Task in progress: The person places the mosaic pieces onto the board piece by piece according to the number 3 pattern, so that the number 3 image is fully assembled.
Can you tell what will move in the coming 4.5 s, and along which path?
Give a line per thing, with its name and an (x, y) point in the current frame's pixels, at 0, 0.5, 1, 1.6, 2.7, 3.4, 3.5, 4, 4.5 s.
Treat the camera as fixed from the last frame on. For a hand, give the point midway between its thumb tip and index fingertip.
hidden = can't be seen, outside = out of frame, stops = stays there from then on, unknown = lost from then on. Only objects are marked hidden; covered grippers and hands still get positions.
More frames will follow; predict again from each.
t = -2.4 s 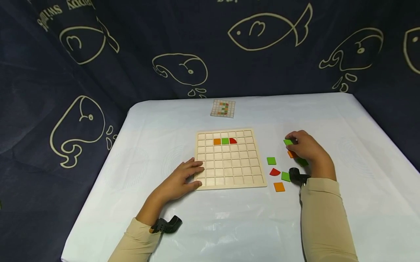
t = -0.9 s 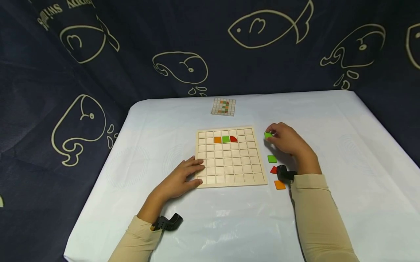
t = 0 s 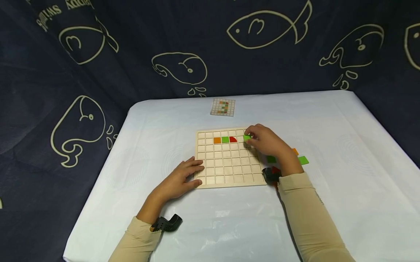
green square tile: (247, 138) (237, 144) (235, 146) stops
right hand: (247, 139) (236, 144) (235, 147) (236, 148) (235, 146) (237, 141) (239, 140) (263, 142) (290, 148)

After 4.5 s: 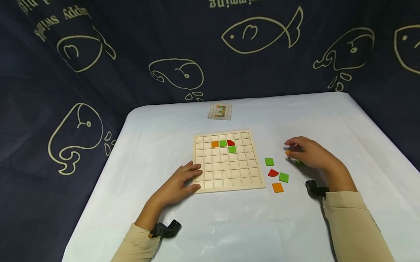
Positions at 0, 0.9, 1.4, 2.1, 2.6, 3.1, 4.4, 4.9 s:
orange square tile: (289, 154) (290, 154) (289, 152) (270, 147) (247, 148) (236, 154) (232, 157) (233, 157)
right hand: (287, 150) (290, 156) (289, 153) (271, 148) (248, 149) (237, 155) stops

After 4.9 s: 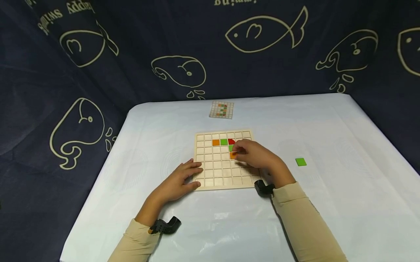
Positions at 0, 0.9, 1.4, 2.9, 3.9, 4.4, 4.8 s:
green square tile: (270, 161) (270, 161) (270, 161) (269, 158) (258, 154) (239, 153) (232, 153)
right hand: (236, 156) (270, 157) (271, 161) (271, 160) (258, 154) (240, 152) (233, 153)

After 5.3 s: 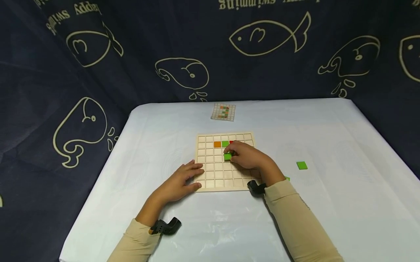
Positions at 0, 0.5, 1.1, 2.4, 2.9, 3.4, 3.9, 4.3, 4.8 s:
right hand: (228, 156) (227, 157) (227, 157) (278, 149) (296, 159) (302, 164) stops

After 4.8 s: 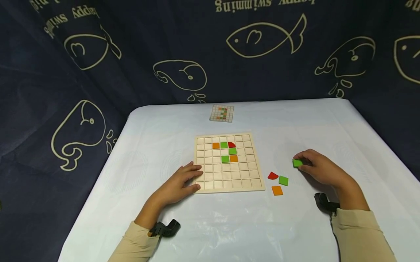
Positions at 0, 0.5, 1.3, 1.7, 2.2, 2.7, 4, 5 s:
green square tile: (297, 163) (284, 158) (259, 155) (249, 158) (240, 160) (236, 164) stops
right hand: (299, 165) (285, 160) (260, 156) (249, 158) (240, 161) (235, 166) (240, 163) (272, 170)

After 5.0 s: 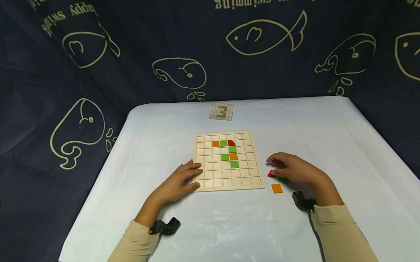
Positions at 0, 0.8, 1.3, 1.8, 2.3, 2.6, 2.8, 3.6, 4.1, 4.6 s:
red quarter-circle tile: (271, 174) (271, 173) (273, 171) (272, 170) (267, 166) (256, 163) (252, 163) (238, 170) (235, 172) (235, 172)
right hand: (271, 169) (272, 174) (274, 172) (274, 171) (268, 167) (258, 164) (253, 164) (237, 170) (234, 173) (235, 173)

